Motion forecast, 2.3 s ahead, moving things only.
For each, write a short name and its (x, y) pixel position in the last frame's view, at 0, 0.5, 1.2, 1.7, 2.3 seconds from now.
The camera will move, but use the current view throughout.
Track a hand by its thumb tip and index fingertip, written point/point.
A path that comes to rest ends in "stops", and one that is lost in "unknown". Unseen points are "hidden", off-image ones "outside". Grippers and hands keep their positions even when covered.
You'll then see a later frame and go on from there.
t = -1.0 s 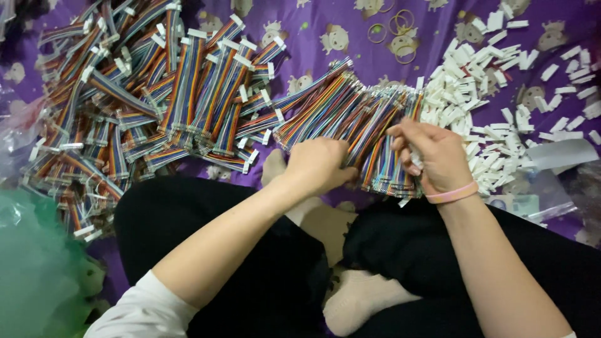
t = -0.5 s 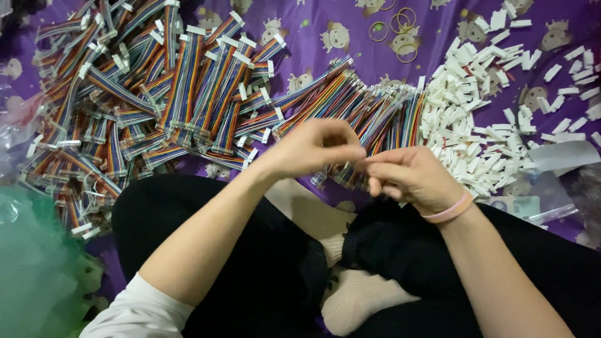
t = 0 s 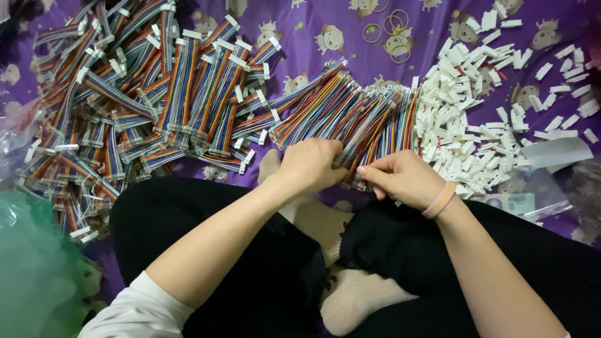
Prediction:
rainbow ribbon cable: (364, 134) (378, 135) (455, 103) (356, 109) (352, 119)
left hand: (345, 173)/(331, 161) (341, 142)/(349, 132) (363, 148)/(373, 146) (368, 150)/(372, 154) (364, 142)/(368, 143)
right hand: (365, 170)/(365, 187) (371, 178)/(372, 201) (416, 140)/(413, 159) (354, 171)/(364, 182) (353, 181)/(362, 191)

